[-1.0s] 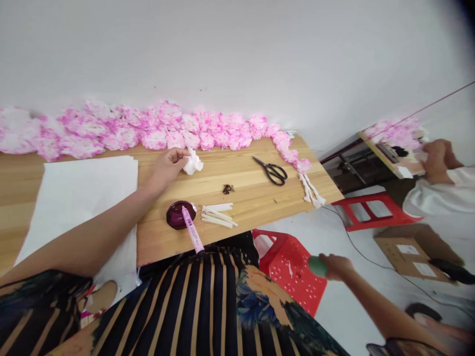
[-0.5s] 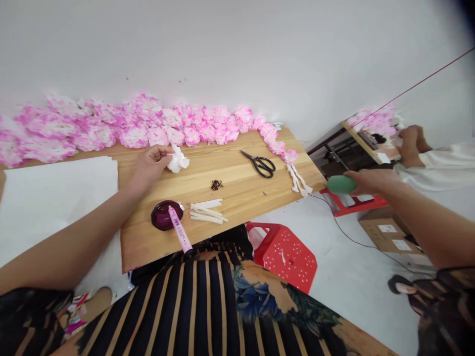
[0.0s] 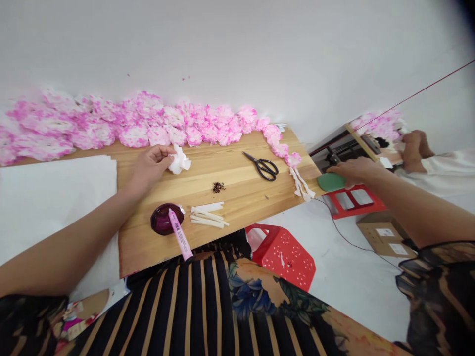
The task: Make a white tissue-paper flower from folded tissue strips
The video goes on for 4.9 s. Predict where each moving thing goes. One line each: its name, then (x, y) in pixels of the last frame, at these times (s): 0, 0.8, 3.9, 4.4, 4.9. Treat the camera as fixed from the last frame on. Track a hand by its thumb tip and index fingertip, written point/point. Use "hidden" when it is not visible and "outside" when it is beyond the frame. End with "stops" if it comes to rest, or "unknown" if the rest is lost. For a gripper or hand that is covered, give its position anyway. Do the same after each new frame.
white tissue-paper flower: (179, 160) (175, 153) stops
green water bottle: (332, 182) (317, 183) stops
left hand: (175, 157)/(174, 154) (167, 154)/(168, 142) (164, 156)/(166, 145) stops
right hand: (348, 185)/(327, 173) (182, 156)/(186, 158) unknown

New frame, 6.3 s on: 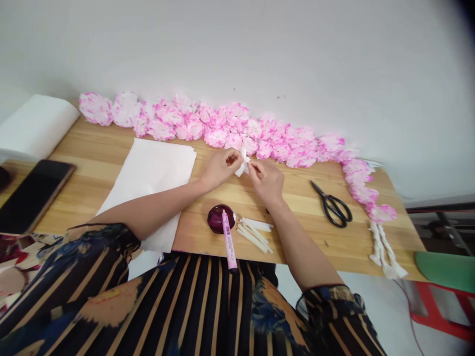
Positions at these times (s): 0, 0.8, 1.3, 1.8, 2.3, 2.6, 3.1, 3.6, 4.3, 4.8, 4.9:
white tissue-paper flower: (243, 163) (244, 156) (244, 161) (248, 153) (246, 158) (248, 157) (251, 158) (247, 168) stops
left hand: (242, 159)/(240, 163) (238, 159)/(239, 146) (238, 161)/(241, 163) (249, 166)/(245, 168) (243, 161)/(243, 165) (244, 163)/(247, 166) (248, 168)/(251, 171) (247, 165)/(247, 167) (244, 166)/(244, 168) stops
right hand: (250, 164)/(246, 167) (259, 157)/(253, 156) (250, 166)/(245, 163) (250, 166)/(244, 162) (252, 164)/(247, 161) (259, 158)/(252, 161) (256, 162)/(252, 160) (252, 165)/(246, 164) (252, 165)/(247, 162) (250, 167)/(245, 166) (250, 167)/(246, 166)

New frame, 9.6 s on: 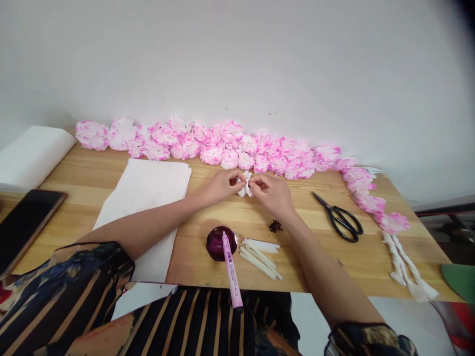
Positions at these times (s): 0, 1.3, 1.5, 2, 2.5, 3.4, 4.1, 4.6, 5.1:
left hand: (245, 185)/(243, 187) (246, 186)/(245, 188) (246, 186)/(246, 188) (244, 181)/(242, 183) (244, 182)/(248, 173) (244, 184)/(249, 169) (247, 188)/(254, 174) (244, 183)/(248, 186) (249, 188)/(245, 190)
right hand: (252, 186)/(249, 187) (252, 187)/(247, 187) (252, 187)/(247, 188) (258, 183)/(254, 184) outside/(301, 341) (255, 186)/(250, 182) (253, 185)/(252, 189) (256, 182)/(254, 186) (252, 188)/(248, 186)

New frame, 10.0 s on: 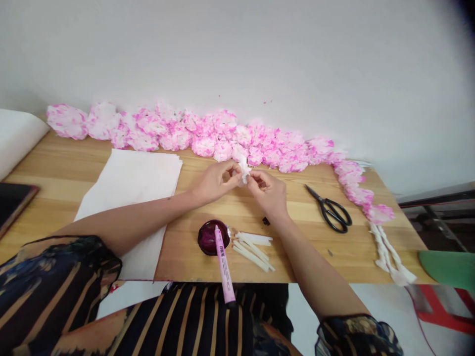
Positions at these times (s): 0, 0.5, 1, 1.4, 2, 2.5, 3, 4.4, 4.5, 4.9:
left hand: (243, 177)/(241, 180) (241, 177)/(239, 180) (243, 176)/(241, 180) (244, 177)/(241, 182) (240, 173)/(237, 176) (249, 182)/(238, 187) (243, 176)/(238, 181) (245, 177)/(238, 179) (244, 176)/(236, 177) (247, 178)/(240, 164)
right hand: (248, 179)/(243, 178) (252, 173)/(248, 175) (248, 177)/(243, 178) (249, 176)/(247, 175) (258, 168)/(255, 181) (251, 175)/(254, 185) (255, 170)/(254, 179) (248, 177)/(255, 186) (248, 179)/(254, 185) (247, 179)/(251, 184)

